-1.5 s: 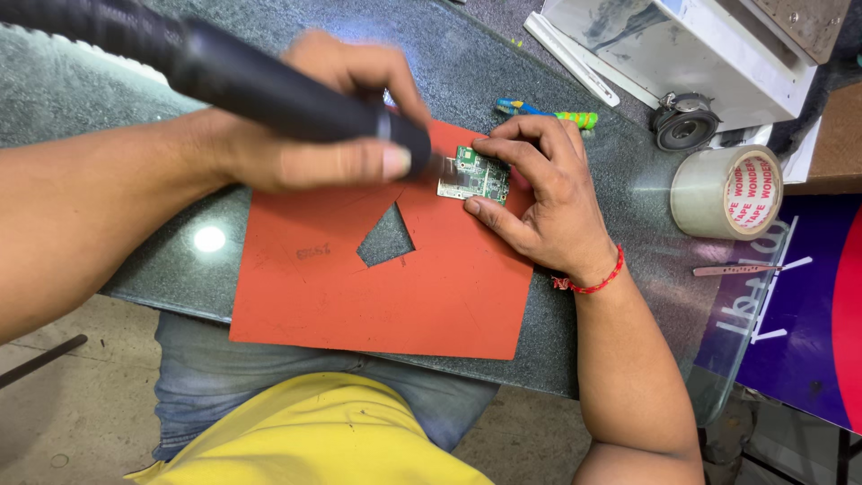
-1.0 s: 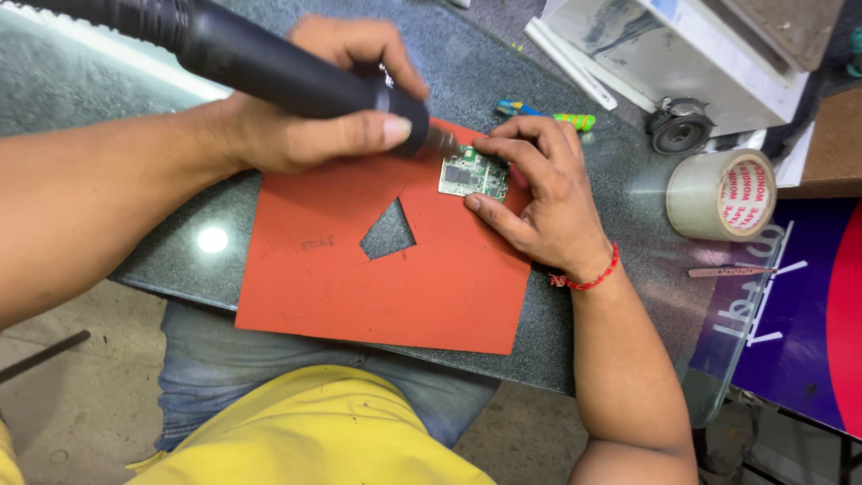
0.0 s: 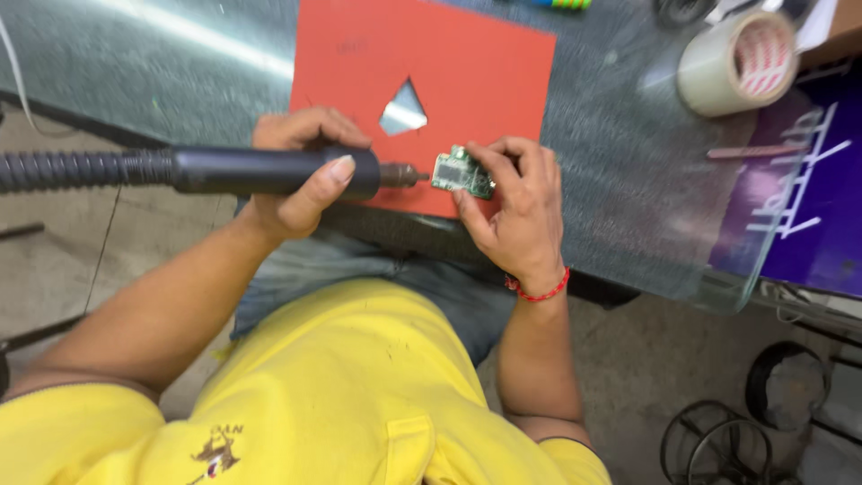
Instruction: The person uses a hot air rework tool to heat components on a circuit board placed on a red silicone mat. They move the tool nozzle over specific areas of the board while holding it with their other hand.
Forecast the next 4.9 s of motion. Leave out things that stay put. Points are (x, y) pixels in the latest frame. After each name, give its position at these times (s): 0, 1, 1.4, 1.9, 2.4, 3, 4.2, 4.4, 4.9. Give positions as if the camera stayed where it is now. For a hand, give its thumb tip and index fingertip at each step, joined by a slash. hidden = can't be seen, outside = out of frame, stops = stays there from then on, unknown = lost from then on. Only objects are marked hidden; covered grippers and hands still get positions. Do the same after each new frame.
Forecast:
black hot air rework tool: (283, 171) (291, 188) (307, 262) (321, 139) (301, 129) (324, 147) (337, 160) (328, 142) (321, 147)
small green circuit board: (462, 172) (438, 152) (444, 143) (444, 143) (441, 152) stops
left hand: (344, 172)/(353, 148) (362, 177)/(363, 142) (398, 230)/(387, 202) (413, 144)/(397, 140) (402, 162)/(401, 147) (414, 159)/(405, 149) (415, 177)/(408, 165) (410, 135)/(401, 126) (411, 138)/(398, 124)
right hand: (458, 192)/(472, 147) (432, 186)/(449, 134) (384, 253)/(407, 210) (448, 197)/(485, 136) (436, 185)/(457, 137) stops

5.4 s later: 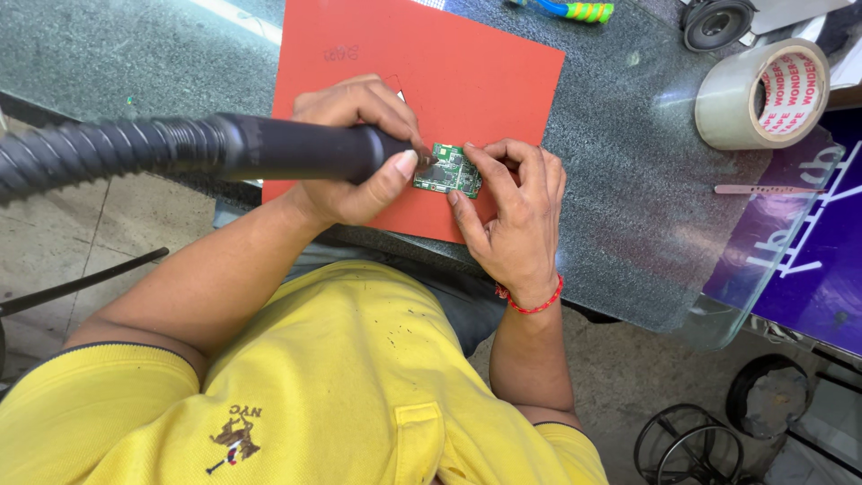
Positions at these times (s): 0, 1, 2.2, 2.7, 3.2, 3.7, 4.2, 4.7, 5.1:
black hot air rework tool: (312, 150) (333, 174) (328, 155) (305, 131) (302, 130) (305, 140) (323, 157) (310, 155) (290, 121)
left hand: (418, 157)/(408, 142) (420, 200)/(415, 182) (419, 157)/(411, 147) (406, 141)/(397, 129) (411, 156)/(404, 146) (409, 184)/(402, 169) (413, 189)/(407, 174) (406, 181)/(403, 161) (408, 158)/(402, 144)

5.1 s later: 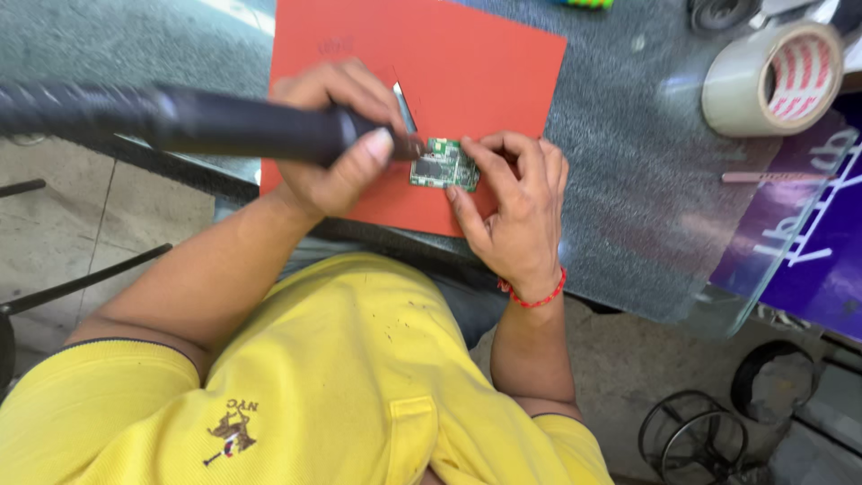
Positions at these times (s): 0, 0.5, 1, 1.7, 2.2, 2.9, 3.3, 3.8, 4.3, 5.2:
black hot air rework tool: (272, 129) (297, 155) (296, 157) (287, 133) (291, 142) (308, 168) (295, 146) (299, 147) (310, 161) (299, 155)
left hand: (393, 158)/(386, 144) (400, 186)/(397, 166) (396, 183)/(394, 165) (393, 146)/(385, 130) (403, 162)/(394, 146) (403, 193)/(396, 172) (392, 149)/(385, 135) (406, 164)/(397, 152) (408, 187)/(405, 168) (397, 154)/(389, 138)

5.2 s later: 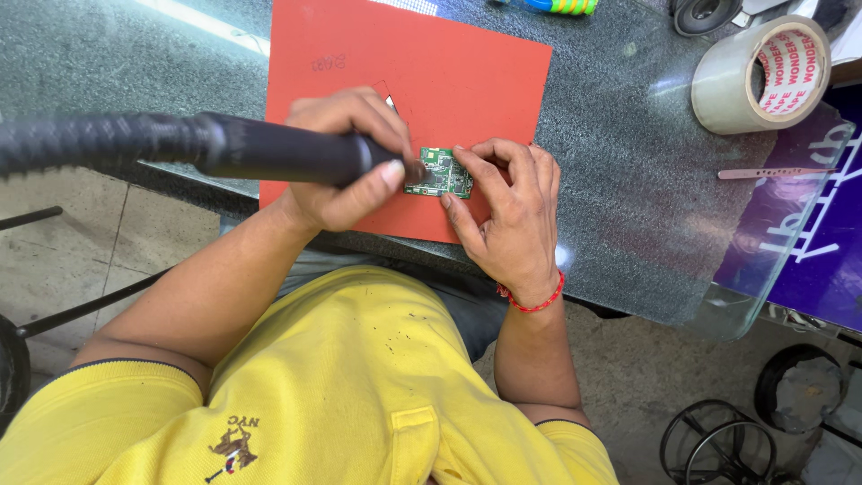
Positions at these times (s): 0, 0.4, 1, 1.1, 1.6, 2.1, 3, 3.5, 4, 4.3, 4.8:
black hot air rework tool: (299, 152) (305, 166) (295, 142) (310, 159) (313, 151) (303, 145) (317, 168) (313, 156) (294, 134) (296, 136) (297, 142)
left hand: (397, 153)/(389, 137) (399, 180)/(395, 164) (393, 148)/(383, 134) (403, 174)/(397, 161) (400, 147)/(395, 140) (396, 146)/(388, 130) (404, 176)/(398, 162) (404, 152)/(396, 142) (396, 138)/(387, 127) (393, 128)/(380, 117) (397, 143)/(393, 132)
right hand: (445, 198)/(458, 154) (444, 203)/(456, 154) (465, 194)/(461, 151) stops

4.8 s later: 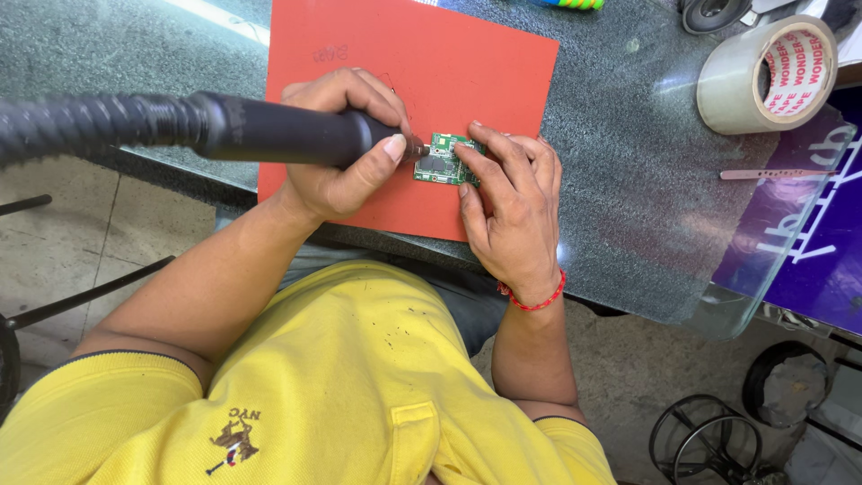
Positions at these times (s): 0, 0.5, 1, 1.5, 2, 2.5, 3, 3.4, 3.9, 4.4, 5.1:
black hot air rework tool: (299, 135) (302, 144) (310, 154) (315, 152) (294, 126) (305, 143) (311, 113) (281, 103) (296, 102) (311, 115) (304, 121)
small green circuit board: (447, 159) (447, 160) (450, 158) (448, 158) (445, 157) (445, 156) (445, 160) (419, 163) (442, 150) stops
left hand: (401, 138)/(396, 127) (404, 170)/(400, 154) (407, 182)/(400, 165) (404, 161)/(397, 147) (390, 136)/(384, 123) (407, 171)/(403, 156) (400, 150)/(396, 135) (380, 127)/(375, 114) (388, 140)/(385, 133) (397, 134)/(391, 120) (400, 166)/(396, 150)
right hand: (465, 190)/(460, 149) (464, 189)/(459, 151) (464, 187)/(462, 148) (464, 187)/(460, 150) (462, 188)/(456, 148) (461, 186)/(458, 147) (460, 180)/(482, 135) (427, 241)/(438, 229) (458, 186)/(485, 125) (457, 187)/(478, 136) (454, 178)/(479, 121)

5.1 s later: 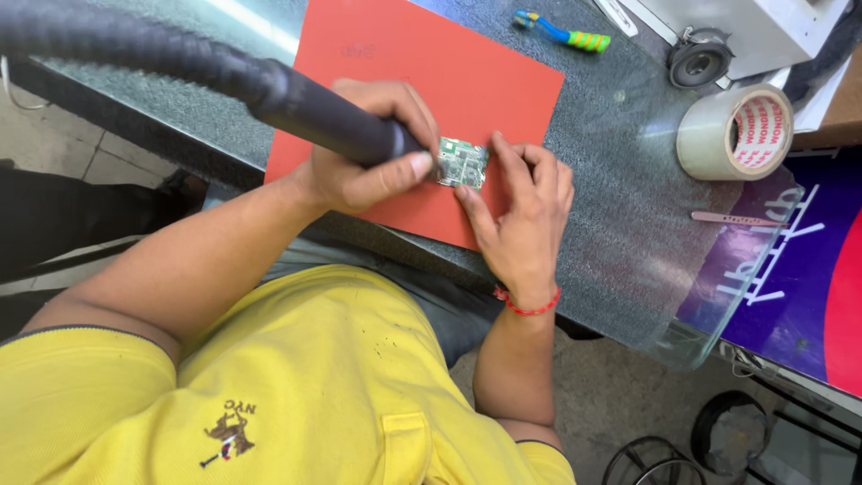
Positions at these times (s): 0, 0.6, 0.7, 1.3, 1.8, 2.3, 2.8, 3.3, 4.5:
black hot air rework tool: (339, 123) (320, 106) (317, 95) (323, 109) (316, 107) (327, 121) (316, 118) (307, 102) (327, 116)
left hand: (424, 175)/(421, 160) (420, 144)/(413, 136) (408, 108)/(399, 105) (416, 131)/(409, 120) (415, 155)/(412, 144) (416, 149)/(409, 133) (410, 148)/(403, 132) (401, 115)/(392, 106) (416, 138)/(411, 128)
right hand: (459, 195)/(489, 146) (458, 198)/(487, 152) (459, 199)/(488, 152) (458, 199)/(484, 154) (456, 199)/(483, 154) (457, 199)/(484, 154) (456, 202)/(485, 150) (459, 195)/(484, 146) (472, 200)/(472, 154)

